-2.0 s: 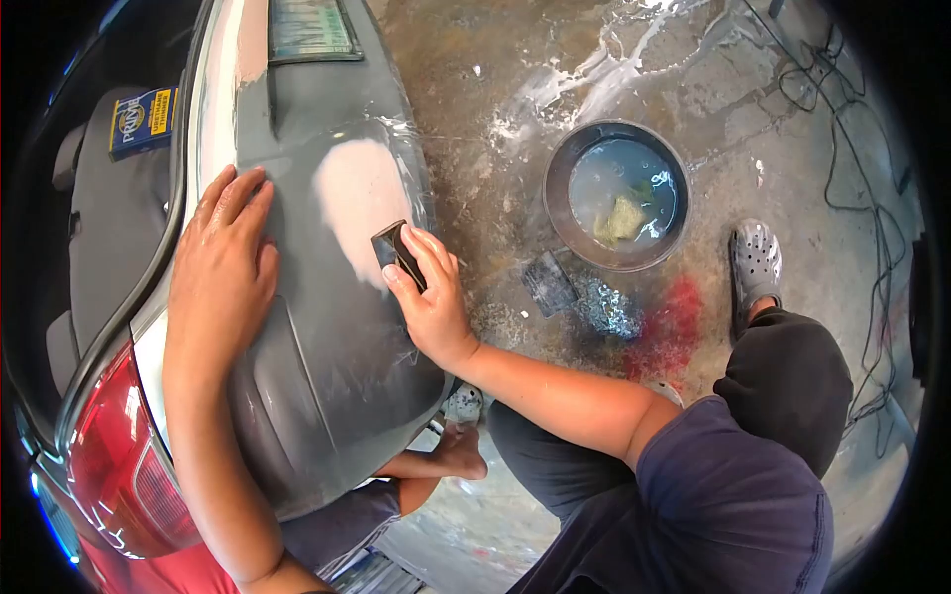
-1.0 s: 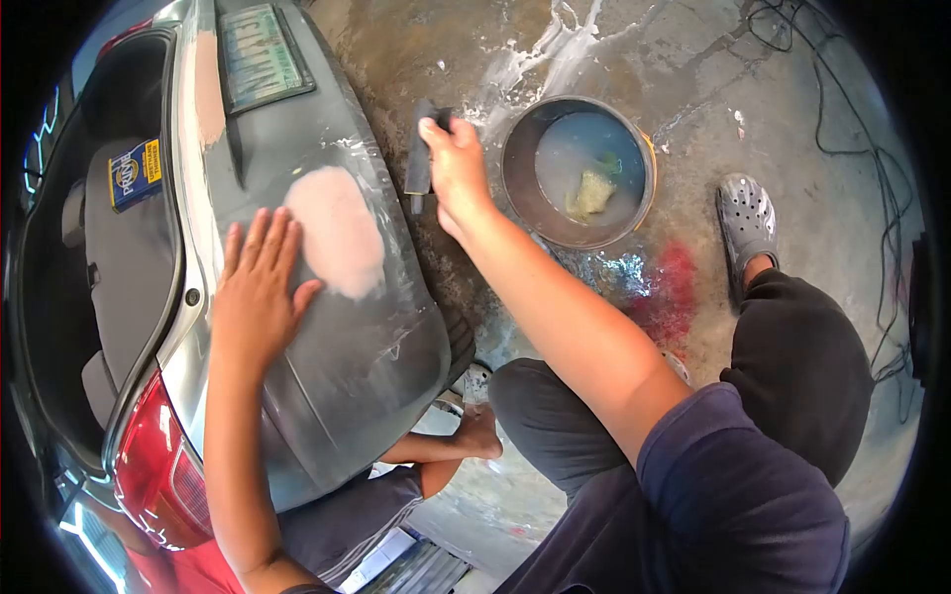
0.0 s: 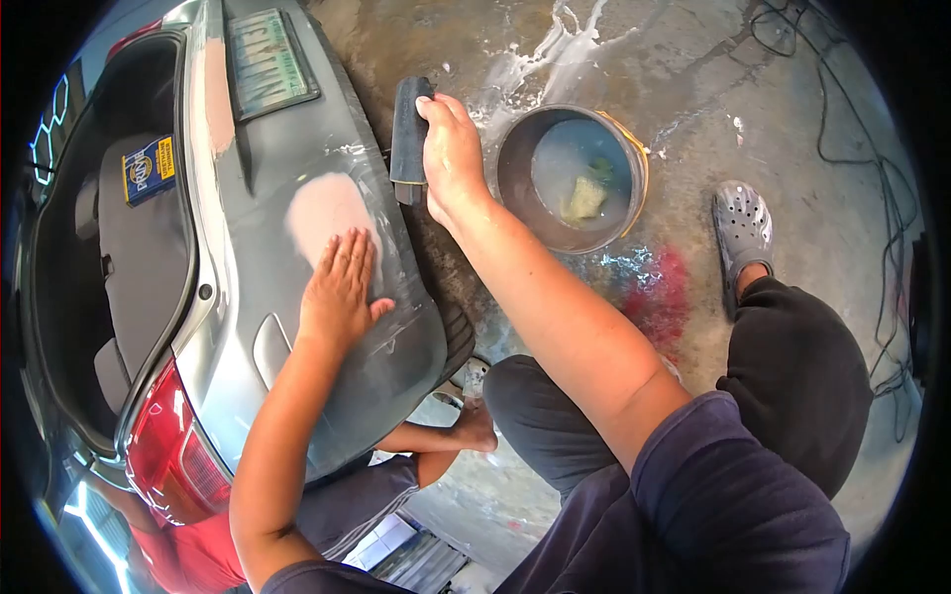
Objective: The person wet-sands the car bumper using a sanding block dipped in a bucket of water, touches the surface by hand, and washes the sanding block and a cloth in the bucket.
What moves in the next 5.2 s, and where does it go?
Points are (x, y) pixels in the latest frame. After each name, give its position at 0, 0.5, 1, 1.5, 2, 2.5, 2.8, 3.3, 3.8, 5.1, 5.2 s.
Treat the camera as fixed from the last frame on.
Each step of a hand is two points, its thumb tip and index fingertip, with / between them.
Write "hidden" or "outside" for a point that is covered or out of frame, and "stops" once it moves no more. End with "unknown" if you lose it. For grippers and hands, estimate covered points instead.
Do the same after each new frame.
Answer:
dark sanding block wrapped in sandpaper: (410, 138) (388, 174) (350, 260) (357, 310) (359, 281) (360, 236) (355, 223) (353, 171) (362, 199) (359, 169) (379, 209)
left hand: (392, 303)/(366, 240) (396, 374)/(373, 315) (271, 320)/(269, 283) (265, 302)/(268, 281) (266, 305)/(271, 285) (262, 308)/(271, 283) (265, 309)/(276, 275) (264, 306)/(274, 267) stops
right hand: (423, 100)/(413, 98) (379, 157)/(393, 150) (350, 281)/(357, 247) (345, 305)/(354, 271) (354, 283)/(361, 253) (351, 228)/(354, 218) (359, 226)/(376, 210) (346, 170)/(366, 160) (362, 207)/(376, 189) (361, 172)/(378, 159) (374, 208)/(391, 191)

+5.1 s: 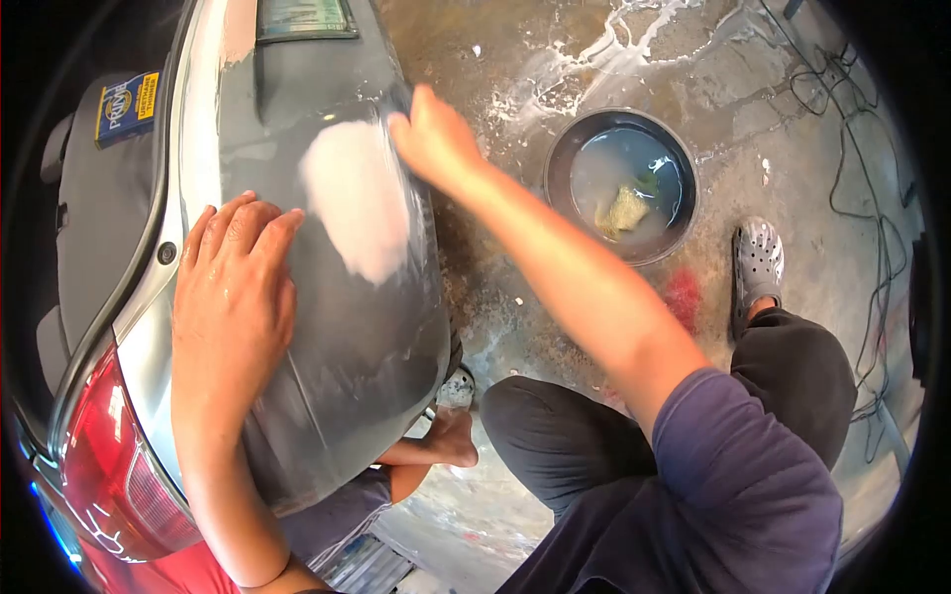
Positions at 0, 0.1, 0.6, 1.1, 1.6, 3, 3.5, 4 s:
dark sanding block wrapped in sandpaper: (398, 126) (415, 179) (395, 165) (394, 126) (397, 174) (380, 253) (358, 173) (348, 128)
left hand: (259, 275)/(285, 217) (263, 273)/(285, 217) (263, 272)/(277, 233) (267, 273)/(277, 234) (273, 270)/(282, 232) (282, 282)/(294, 249) (286, 282)/(295, 250) unknown
right hand: (403, 128)/(421, 120) (412, 175)/(432, 160) (391, 154)/(411, 143) (388, 116)/(409, 108) (391, 181)/(415, 163) (376, 257)/(385, 209) (356, 186)/(372, 146) (350, 141)/(370, 112)

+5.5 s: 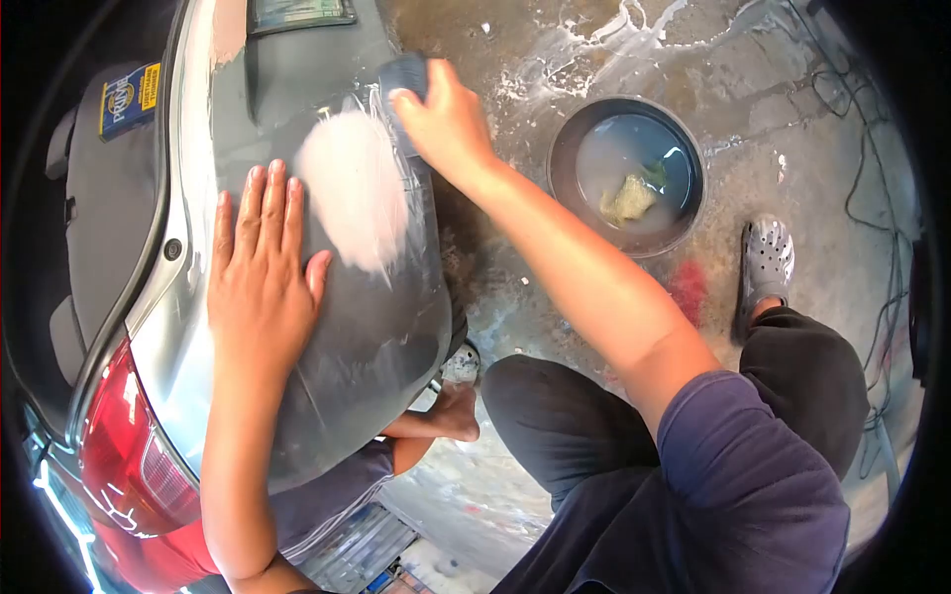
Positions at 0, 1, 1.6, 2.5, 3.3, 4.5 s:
dark sanding block wrapped in sandpaper: (406, 97) (537, 81) (621, 116) (628, 147) (610, 152) (623, 136)
left hand: (322, 249)/(292, 175) (459, 248)/(436, 183) (634, 224)/(624, 198) (637, 224)/(621, 211) (643, 216)/(626, 210) (663, 196)/(653, 189)
right hand: (401, 94)/(426, 84) (534, 52)/(560, 57) (611, 121)/(637, 102) (632, 176)/(648, 145) (620, 162)/(621, 150) (624, 131)/(598, 106)

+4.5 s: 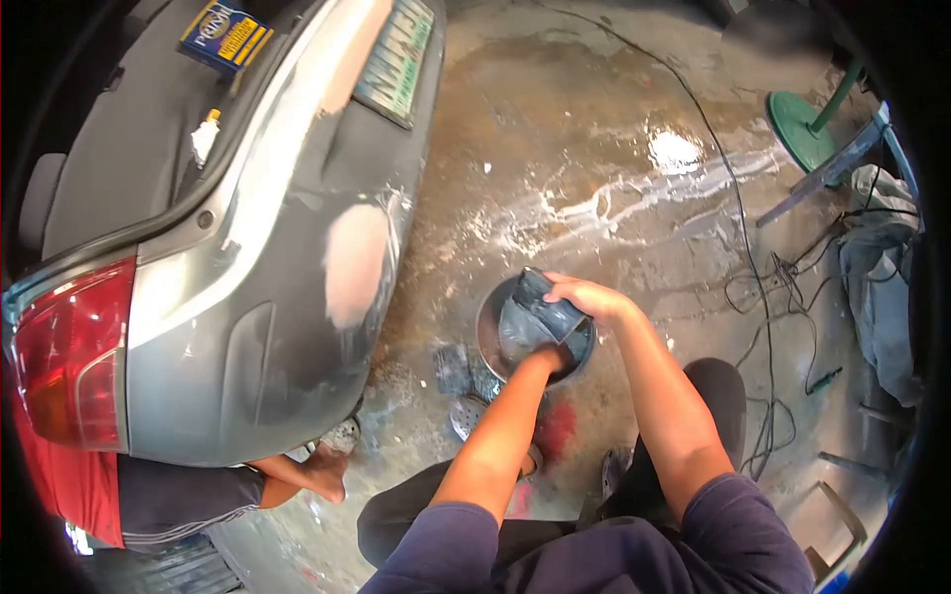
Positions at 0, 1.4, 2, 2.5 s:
dark sanding block wrapped in sandpaper: (544, 303) (583, 234) (583, 244) (581, 244)
left hand: (560, 351)/(555, 344) (483, 317)/(479, 310) (560, 336)/(560, 325) (560, 337)/(565, 321)
right hand: (545, 301)/(537, 275) (570, 238)/(587, 222) (567, 250)/(596, 227) (567, 250)/(595, 227)

